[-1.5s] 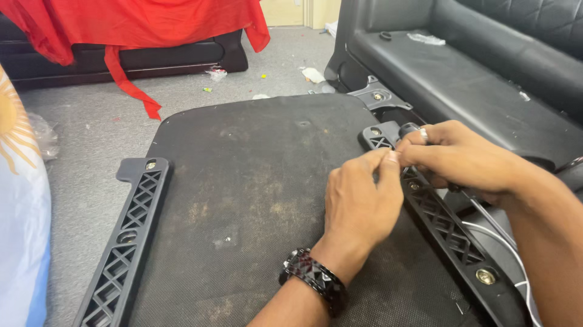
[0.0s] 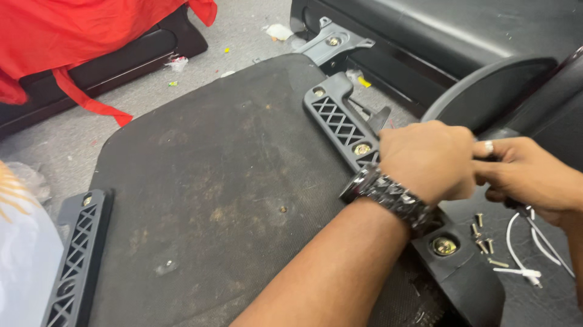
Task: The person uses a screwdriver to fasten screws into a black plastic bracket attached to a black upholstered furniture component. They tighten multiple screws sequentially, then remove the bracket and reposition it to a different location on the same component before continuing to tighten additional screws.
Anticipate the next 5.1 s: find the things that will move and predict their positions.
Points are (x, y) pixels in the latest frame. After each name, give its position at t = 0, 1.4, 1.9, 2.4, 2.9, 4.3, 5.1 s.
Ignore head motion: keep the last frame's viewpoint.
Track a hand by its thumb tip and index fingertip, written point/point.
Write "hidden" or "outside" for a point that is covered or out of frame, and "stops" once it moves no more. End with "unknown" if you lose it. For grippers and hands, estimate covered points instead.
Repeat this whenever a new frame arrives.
black-handled screwdriver: (523, 209) (531, 263) (395, 132) (195, 157) (154, 156) (114, 101) outside
left hand: (460, 175)/(454, 160) (492, 162)/(492, 169) (317, 89)/(300, 78) (162, 158)/(142, 135) (149, 189)/(138, 170) (139, 235)/(64, 183) (142, 228)/(74, 185)
right hand: (461, 166)/(460, 176) (475, 206)/(474, 207) (346, 86)/(333, 69) (136, 117)/(134, 76) (101, 113)/(111, 75) (71, 63)/outside outside

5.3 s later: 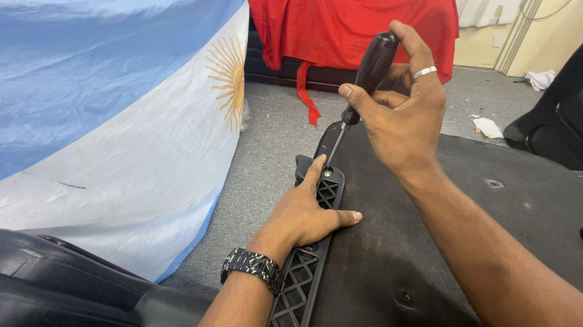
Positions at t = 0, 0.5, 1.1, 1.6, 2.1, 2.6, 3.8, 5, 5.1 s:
black-handled screwdriver: (354, 107) (353, 107) (350, 106) (342, 109) stops
left hand: (358, 221)/(317, 157) (360, 219)/(321, 155) (351, 183)/(317, 145) (339, 153)/(338, 162) (340, 148)/(336, 160) (339, 149)/(333, 169) (339, 150)/(335, 155) (340, 151)/(335, 160) (340, 153)/(335, 168)
right hand: (346, 85)/(393, 25) (343, 89)/(389, 26) (357, 77)/(380, 37) (335, 80)/(352, 36) (337, 73)/(352, 41) (341, 69)/(349, 56) (333, 60)/(344, 54) (340, 67)/(349, 47) (343, 64)/(351, 45)

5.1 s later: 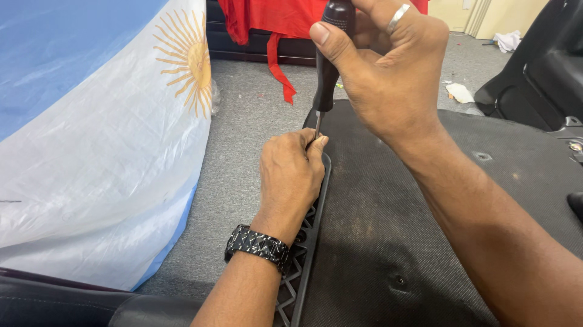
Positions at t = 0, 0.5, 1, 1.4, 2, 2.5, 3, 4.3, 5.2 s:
left hand: (323, 136)/(319, 152) (325, 136)/(316, 159) (313, 156)/(321, 140) (326, 143)/(313, 139) (327, 141)/(317, 151) (324, 144)/(316, 152) (323, 150)/(318, 155) (320, 149)/(309, 150) (314, 152)/(301, 152)
right hand: (318, 29)/(326, 4) (315, 30)/outside (340, 14)/outside (326, 24)/outside (324, 21)/outside (326, 18)/outside (320, 19)/outside (344, 20)/outside (324, 27)/outside

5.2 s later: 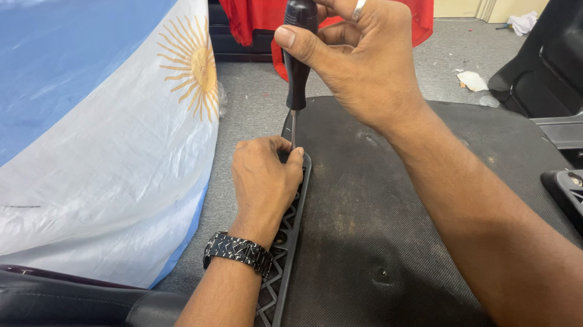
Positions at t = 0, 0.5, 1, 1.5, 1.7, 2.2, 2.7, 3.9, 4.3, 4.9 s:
black-handled screwdriver: (297, 85) (299, 85) (301, 84) (297, 87) (298, 87) (305, 85) (318, 85) (285, 92) (298, 87) (319, 82)
left hand: (301, 152)/(290, 153) (303, 150)/(292, 151) (297, 151)/(288, 154) (288, 157)/(275, 154) (289, 155)/(277, 153) (298, 150)/(285, 148) (305, 150)/(292, 147) (282, 161)/(272, 158) (295, 155)/(284, 153) (315, 147)/(306, 142)
right hand: (283, 36)/(289, 4) (289, 32)/(292, 11) (294, 23)/(305, 10) (284, 35)/outside (281, 33)/outside (303, 36)/outside (316, 25)/(324, 7) (269, 33)/outside (292, 28)/(300, 10) (314, 21)/(326, 6)

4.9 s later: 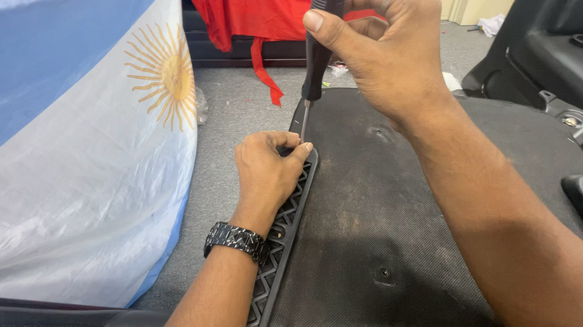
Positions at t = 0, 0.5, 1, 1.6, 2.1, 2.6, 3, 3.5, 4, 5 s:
black-handled screwdriver: (315, 77) (306, 79) (304, 76) (306, 81) (299, 83) (301, 84) (300, 87) (297, 88) (299, 87) (311, 83)
left hand: (308, 145)/(298, 141) (306, 148)/(300, 145) (287, 153)/(301, 146) (307, 144)/(302, 141) (305, 141)/(300, 143) (302, 145)/(295, 140) (304, 147)/(300, 143) (304, 149)/(300, 145) (315, 153)/(306, 150) (316, 156)/(310, 152)
right hand: (311, 15)/(321, 0) (303, 24)/outside (311, 24)/outside (305, 25)/outside (291, 33)/outside (302, 17)/outside (293, 34)/(296, 1) (299, 25)/(283, 5) (284, 41)/(285, 16) (310, 28)/outside

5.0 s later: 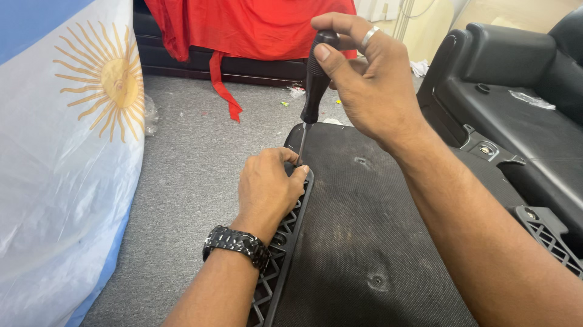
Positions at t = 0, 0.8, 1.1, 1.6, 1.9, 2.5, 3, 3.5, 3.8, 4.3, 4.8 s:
left hand: (303, 173)/(296, 170) (299, 162)/(292, 163) (298, 164)/(294, 169) (297, 165)/(290, 165) (296, 166)/(290, 168) (296, 164)/(290, 161) (292, 170)/(286, 167) (294, 166)/(288, 163) (296, 163)/(289, 154) (315, 158)/(261, 97) (293, 166)/(290, 157)
right hand: (318, 52)/(318, 21) (321, 50)/(320, 20) (308, 40)/(320, 22) (331, 47)/(337, 27) (340, 40)/(333, 26) (331, 42)/(331, 16) (321, 52)/(333, 34) (317, 47)/(326, 19) (317, 45)/(318, 9) (323, 46)/(327, 25) (323, 51)/(333, 27)

